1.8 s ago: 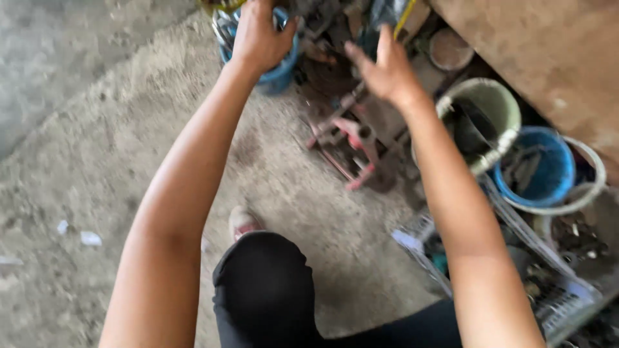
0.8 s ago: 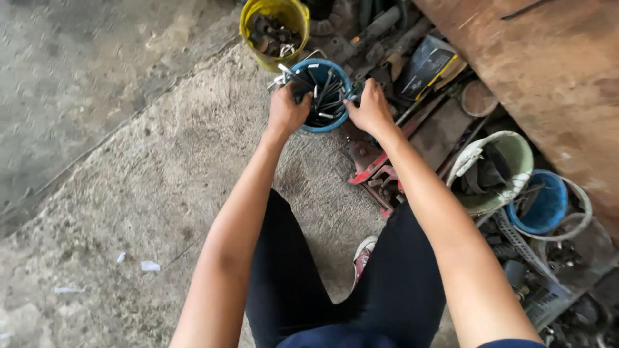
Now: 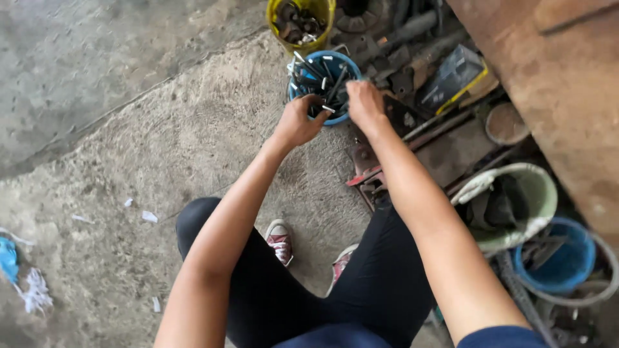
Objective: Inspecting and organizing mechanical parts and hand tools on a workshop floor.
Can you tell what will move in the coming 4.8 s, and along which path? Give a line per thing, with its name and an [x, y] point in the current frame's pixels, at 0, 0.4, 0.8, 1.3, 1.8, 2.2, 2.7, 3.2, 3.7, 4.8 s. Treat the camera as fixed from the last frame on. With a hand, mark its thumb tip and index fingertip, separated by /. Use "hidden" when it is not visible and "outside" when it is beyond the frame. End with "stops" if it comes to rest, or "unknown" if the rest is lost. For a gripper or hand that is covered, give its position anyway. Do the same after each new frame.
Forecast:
dark green scouring pad: [381, 80] [399, 62] [384, 70] [368, 106] [370, 101] [358, 113] [377, 50] [328, 37] [336, 49] [270, 131]
large silver hex key: hidden [345, 81] [326, 82] [353, 105] [352, 119] [347, 118] [346, 93] [323, 50] [325, 65] [260, 113]
left hand: [329, 113]/[323, 103] [336, 122]/[320, 100] [314, 111]/[309, 123] [348, 119]/[355, 125] [353, 124]/[361, 130] [342, 128]/[353, 134] [331, 132]/[329, 138] [309, 103]/[316, 130] [312, 111]/[317, 143] [237, 65]/[251, 67]
right hand: [356, 95]/[352, 93] [360, 66]/[384, 74] [371, 59]/[368, 57] [378, 100]/[374, 91] [369, 103]/[372, 93] [362, 102]/[353, 102] [385, 42]/[375, 37] [335, 41]/[322, 37] [342, 50]/[332, 43] [272, 131]/[266, 129]

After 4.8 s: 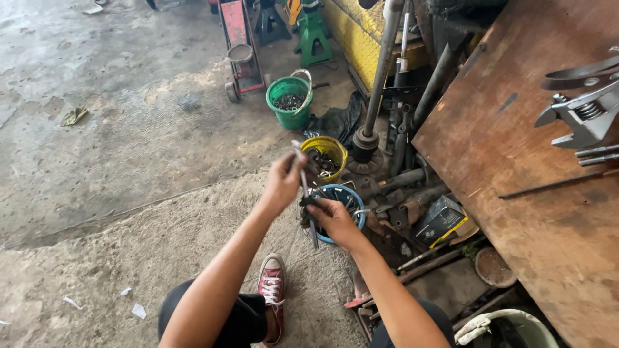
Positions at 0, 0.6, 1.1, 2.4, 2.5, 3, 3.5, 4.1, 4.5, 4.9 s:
dark green scouring pad: [309, 207] [309, 221] [359, 184] [335, 197] [332, 198] [346, 195] [342, 207] [397, 173] [376, 175] [352, 208]
large silver hex key: [307, 191] [304, 194] [356, 180] [310, 151] [317, 147] [341, 150] [347, 159] [348, 167] [359, 190] hidden
left hand: [304, 157]/[310, 160] [290, 156]/[305, 164] [342, 210]/[341, 222] [314, 150]/[320, 143] [324, 153]/[319, 136] [344, 166]/[340, 139] [347, 169]/[347, 152] [328, 163]/[330, 162] [319, 196]/[312, 190] [317, 206]/[315, 195]
right hand: [311, 207]/[305, 206] [313, 212]/[302, 216] [356, 183]/[347, 183] [337, 198]/[333, 192] [330, 203]/[327, 194] [343, 196]/[341, 192] [333, 207]/[328, 206] [386, 167]/[386, 170] [375, 173]/[377, 169] [356, 213]/[356, 209]

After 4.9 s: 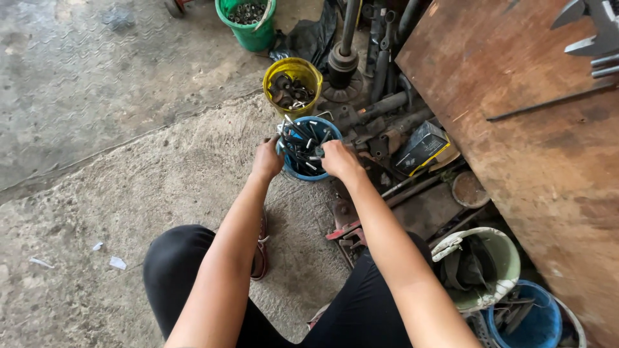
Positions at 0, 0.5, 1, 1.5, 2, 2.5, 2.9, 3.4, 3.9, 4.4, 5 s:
dark green scouring pad: [320, 152] [315, 146] [298, 151] [299, 165] [303, 164] [299, 160] [308, 171] [289, 173] [290, 172] [291, 172] [334, 133]
long steel hex key: hidden [289, 129] [290, 134] [302, 162] [310, 177] [305, 157] [312, 177] [294, 171] [265, 143] [272, 143] [272, 123]
left hand: [281, 151]/[278, 138] [288, 154]/[295, 144] [293, 102]/[295, 87] [307, 114]/[310, 106] [311, 107]/[313, 120] [257, 72]/[262, 98] [338, 123]/[335, 133] [300, 101]/[304, 104] [251, 72]/[251, 75] [250, 82]/[251, 93] [199, 79]/[213, 86]
right hand: [324, 157]/[324, 153] [309, 152]/[318, 144] [298, 150]/[295, 141] [307, 164]/[295, 147] [317, 154]/[305, 147] [324, 162]/[310, 147] [324, 155]/[312, 155] [300, 165]/[286, 166] [292, 168]/[283, 167] [281, 174]/[282, 162] [329, 139]/[336, 125]

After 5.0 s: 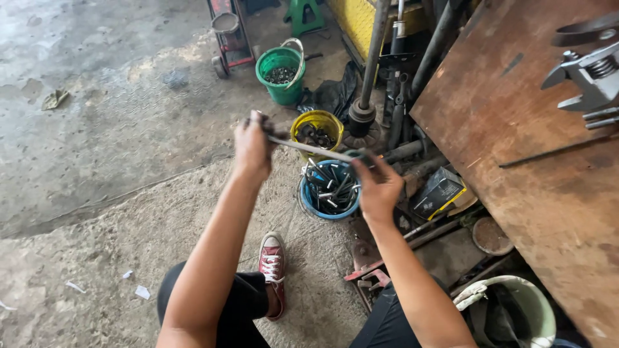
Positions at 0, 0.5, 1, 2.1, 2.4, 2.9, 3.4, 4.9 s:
dark green scouring pad: [360, 158] [358, 163] [369, 157] [388, 162] [356, 173] [396, 169] [388, 168] [363, 173]
long steel hex key: [308, 148] [299, 132] [347, 151] [362, 174] [359, 167] [355, 178] [353, 187] [336, 171]
left hand: [254, 111]/[264, 117] [285, 120]/[291, 120] [345, 158]/[344, 159] [357, 187]/[348, 192] [354, 181]/[358, 193] [348, 185]/[332, 194] [348, 195]/[326, 203] [314, 177]/[313, 175]
right hand: [355, 163]/[362, 151] [350, 168]/[355, 156] [386, 156]/[377, 153] [408, 152]/[394, 154] [368, 162]/[353, 170] [397, 148]/[394, 165] [394, 146]/[390, 168] [358, 175]/[360, 160]

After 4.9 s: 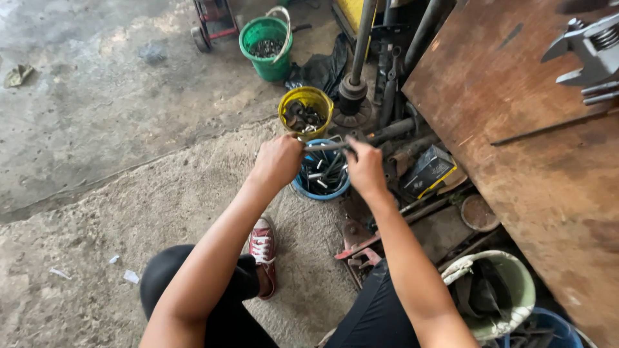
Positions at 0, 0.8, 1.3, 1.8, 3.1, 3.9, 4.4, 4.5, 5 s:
dark green scouring pad: [350, 148] [331, 160] [327, 153] [322, 145] [317, 167] [316, 190] [300, 193] [303, 193] [335, 148]
long thin hex key: hidden hidden [301, 156] [309, 133] [320, 173] [282, 151] [297, 201] [294, 199] [330, 158]
left hand: [300, 153]/[299, 152] [291, 159]/[290, 146] [300, 162]/[300, 155] [309, 127]/[304, 106] [317, 135]/[326, 125] [254, 100]/[260, 93] [314, 142]/[323, 132] [321, 147]/[327, 139] [336, 150]/[314, 118]
right hand: [345, 150]/[347, 135] [334, 160]/[328, 152] [332, 174]/[330, 169] [315, 145]/[317, 138] [321, 164]/[311, 164] [310, 187]/[307, 191] [301, 185]/[298, 188] [304, 183]/[303, 182] [342, 143]/[338, 141]

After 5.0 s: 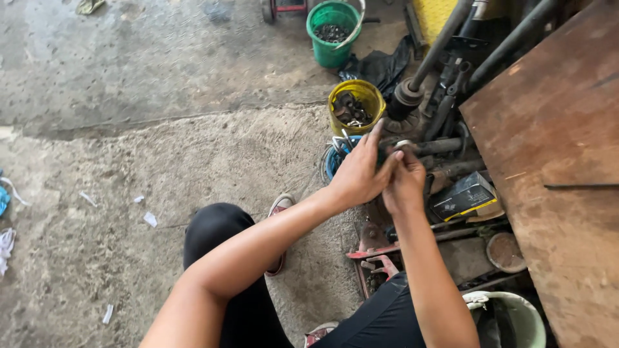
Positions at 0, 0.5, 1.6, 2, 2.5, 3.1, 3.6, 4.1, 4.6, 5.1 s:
dark green scouring pad: [389, 155] [416, 141] [425, 128] [415, 132] [386, 144] [359, 159] [381, 174] [405, 160] [401, 160] [400, 162]
long thin hex key: [385, 164] [393, 176] [374, 163] [379, 162] [377, 150] [356, 143] [301, 99] [354, 135] [344, 140] hidden
left hand: [399, 158]/[385, 120] [393, 171]/[395, 191] [379, 157]/[380, 169] [382, 160]/[384, 169] [376, 155]/[369, 156] [366, 98]/[365, 107] [276, 45]/[287, 54] [352, 114]/[353, 117] [341, 125]/[342, 127] [344, 178]/[345, 168]
right hand: [398, 152]/[394, 148] [426, 133]/[432, 126] [419, 134]/[427, 127] [425, 137]/[429, 131] [388, 146]/[389, 136] [359, 162]/[355, 151] [379, 178]/[380, 169] [402, 155]/[405, 151] [397, 158]/[399, 154] [395, 163]/[399, 157]

